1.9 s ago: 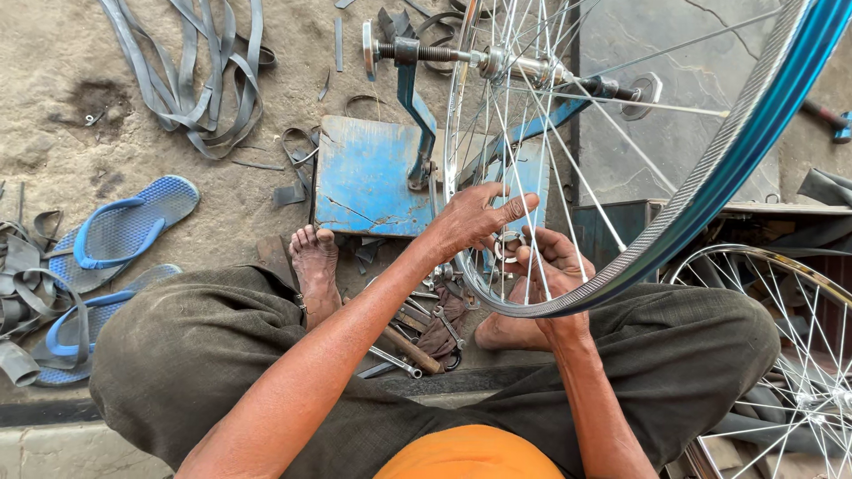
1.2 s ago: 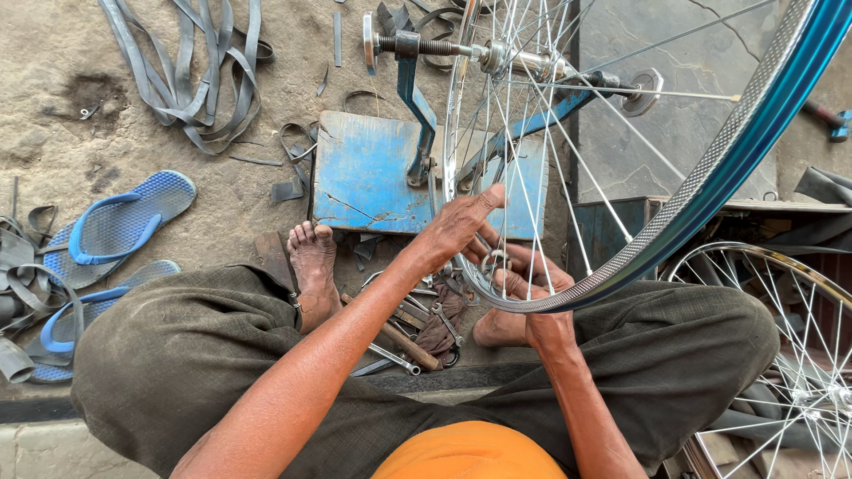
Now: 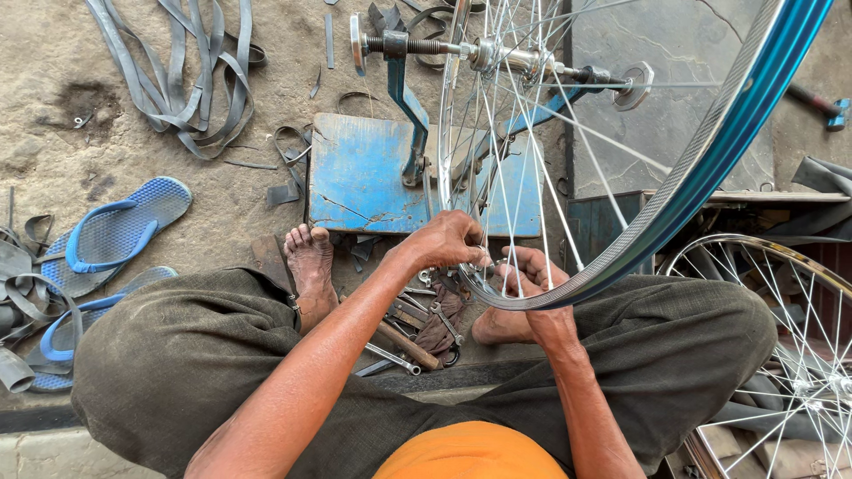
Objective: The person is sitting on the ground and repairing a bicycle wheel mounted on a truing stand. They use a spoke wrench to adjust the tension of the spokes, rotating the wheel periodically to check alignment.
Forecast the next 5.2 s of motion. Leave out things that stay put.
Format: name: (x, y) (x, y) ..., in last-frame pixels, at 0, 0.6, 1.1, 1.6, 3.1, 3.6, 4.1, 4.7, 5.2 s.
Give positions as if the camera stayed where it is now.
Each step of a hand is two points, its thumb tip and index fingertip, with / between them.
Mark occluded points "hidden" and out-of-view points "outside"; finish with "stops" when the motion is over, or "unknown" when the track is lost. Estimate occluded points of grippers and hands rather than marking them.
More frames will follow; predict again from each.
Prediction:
blue-rimmed bicycle wheel: (515, 61) (517, 63) (520, 63) (512, 53) hidden hidden (438, 118) (448, 128) (450, 111)
left hand: (483, 268)/(472, 256) (492, 267)/(475, 251) (506, 261)/(484, 240) (487, 205)/(466, 189) unknown

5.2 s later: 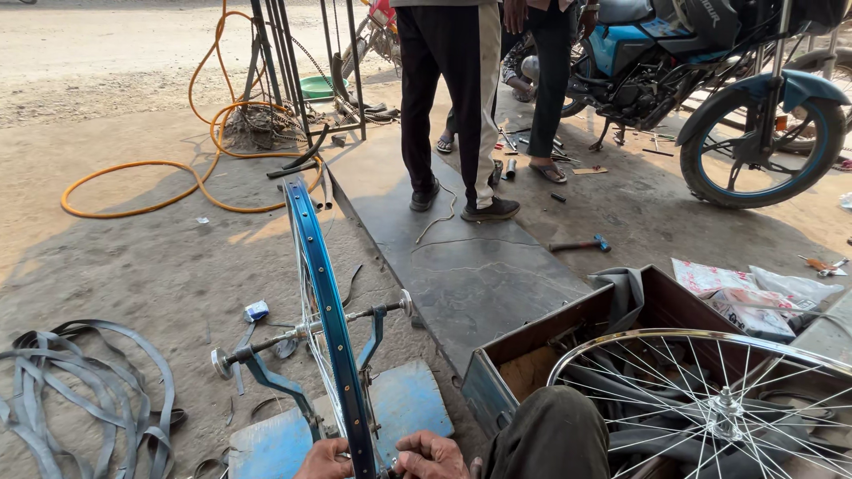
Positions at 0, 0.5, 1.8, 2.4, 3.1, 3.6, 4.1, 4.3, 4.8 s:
blue-rimmed bicycle wheel: (319, 326) (310, 323) (339, 308) (332, 296) (335, 285) (339, 284) (328, 285) (329, 283) (347, 275)
small round metal spoke wrench: hidden hidden hidden (388, 446) (381, 446) hidden hidden hidden (384, 410)
left hand: (363, 460)/(366, 450) (363, 441)/(367, 435) (382, 464)/(373, 454) (381, 453)/(367, 440) (386, 444)/(366, 442) (387, 435)/(369, 415) (374, 403)/(361, 381) (373, 407)/(365, 387) (378, 402)/(365, 375)
right hand: (409, 451)/(402, 444) (422, 438)/(413, 433) (398, 444)/(400, 439) (385, 435)/(388, 427) (373, 445)/(371, 427) (382, 447)/(374, 434) (383, 458)/(368, 443) (388, 440)/(378, 428) (385, 418)/(388, 407)

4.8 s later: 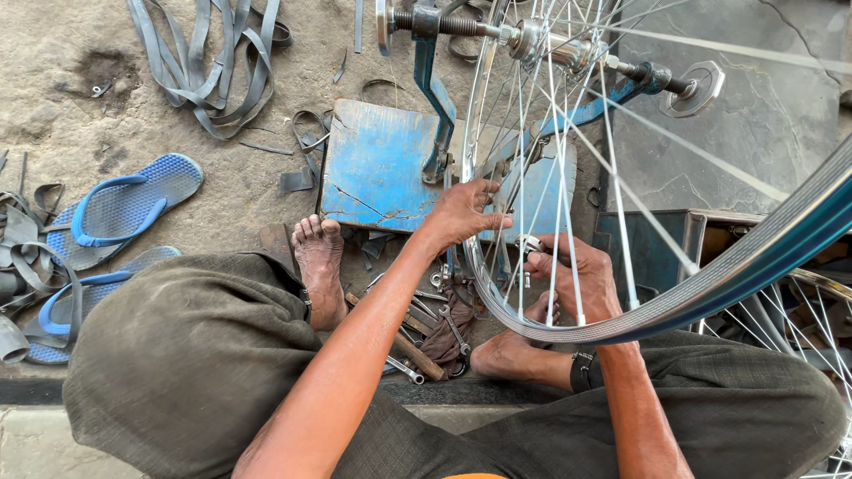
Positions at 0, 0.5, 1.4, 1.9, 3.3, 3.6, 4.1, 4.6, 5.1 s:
left hand: (510, 227)/(496, 186) (517, 239)/(498, 198) (512, 200)/(494, 157) (552, 216)/(520, 211) (498, 157)/(484, 171) (499, 159)/(485, 169) (514, 173)/(497, 177) (516, 150)/(485, 154) (555, 156)/(529, 180)
right hand: (532, 257)/(532, 245) (536, 258)/(537, 247) (531, 260)/(531, 243) (539, 253)/(539, 239) stops

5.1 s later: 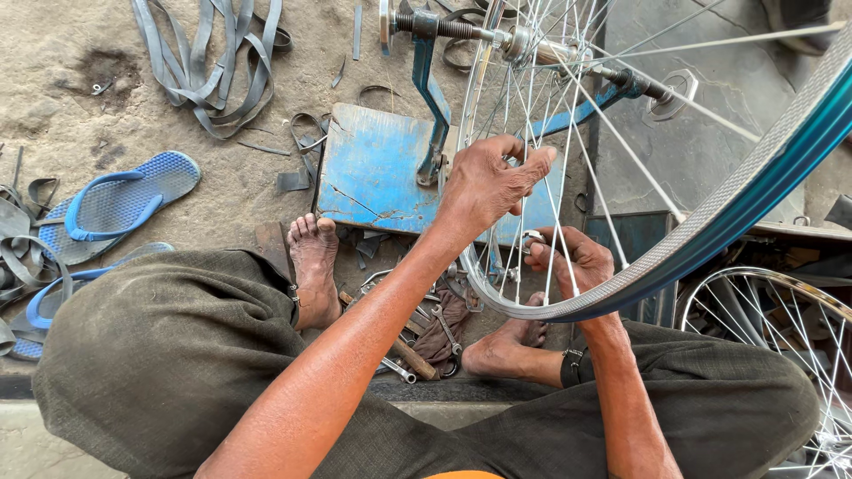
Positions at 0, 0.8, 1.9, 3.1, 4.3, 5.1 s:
small round metal spoke wrench: (532, 239) (527, 242) (524, 239) (501, 265) (501, 265) (524, 267)
left hand: (554, 156)/(528, 180) (494, 208)/(478, 169) (501, 214)/(483, 180) (505, 214)/(475, 217) (507, 270)/(487, 247) (523, 276)/(511, 256)
right hand: (537, 245)/(536, 234) (532, 248)/(531, 237) (531, 244)/(532, 227) (501, 262)/(505, 257) (510, 278)/(508, 257) (531, 269)/(530, 258)

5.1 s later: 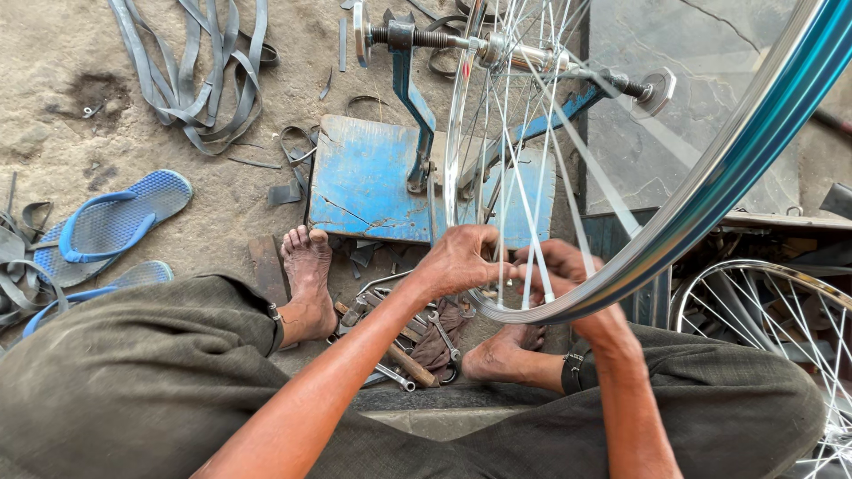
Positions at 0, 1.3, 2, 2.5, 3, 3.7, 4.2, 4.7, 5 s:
small round metal spoke wrench: (515, 269) (516, 287) (496, 285) (504, 282) (525, 289) (501, 262) (499, 260) (486, 274) (488, 276)
left hand: (515, 278)/(503, 258) (512, 299)/(526, 267) (488, 229)/(475, 232) (515, 246)/(491, 231) (523, 243)/(500, 242) (523, 227)/(495, 249) (517, 210)/(506, 239) (494, 252)/(501, 258) (495, 264)/(489, 257)
right hand: (522, 271)/(522, 259) (558, 253)/(555, 243) (503, 285)/(497, 254) (513, 278)/(510, 269) (516, 289)/(512, 270) (510, 252)/(516, 239) (511, 257)/(513, 245) (496, 275)/(503, 266) (496, 271)/(495, 262)

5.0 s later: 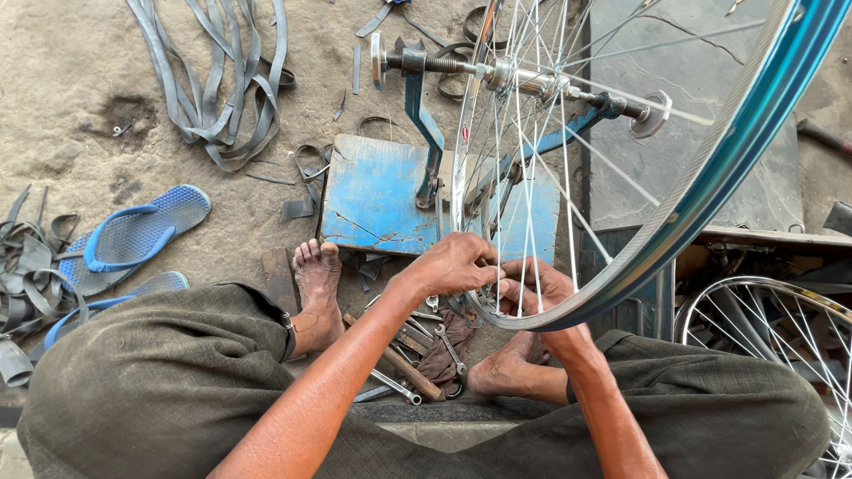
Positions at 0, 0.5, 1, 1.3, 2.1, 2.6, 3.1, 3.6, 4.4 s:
blue-rimmed bicycle wheel: (530, 82) (528, 89) (533, 91) (542, 99) (525, 107) (517, 116) (504, 125) stops
small round metal spoke wrench: (493, 289) (493, 296) (506, 298) (523, 285) (506, 304) (493, 309) (473, 309) (477, 304) (483, 295)
left hand: (500, 277)/(494, 270) (495, 278)/(497, 261) (517, 285)/(527, 267) (521, 273)/(543, 252) (514, 309)/(520, 281) (495, 330)/(500, 295) (478, 268)/(473, 268) (490, 257)/(461, 230) (487, 261)/(464, 242)
right hand: (501, 283)/(500, 275) (497, 292)/(495, 274) (527, 294)/(521, 271) (557, 300)/(534, 260) (562, 281)/(548, 277) (525, 308)/(509, 299) (481, 310)/(483, 295) (487, 309)/(486, 306) (494, 300)/(489, 286)

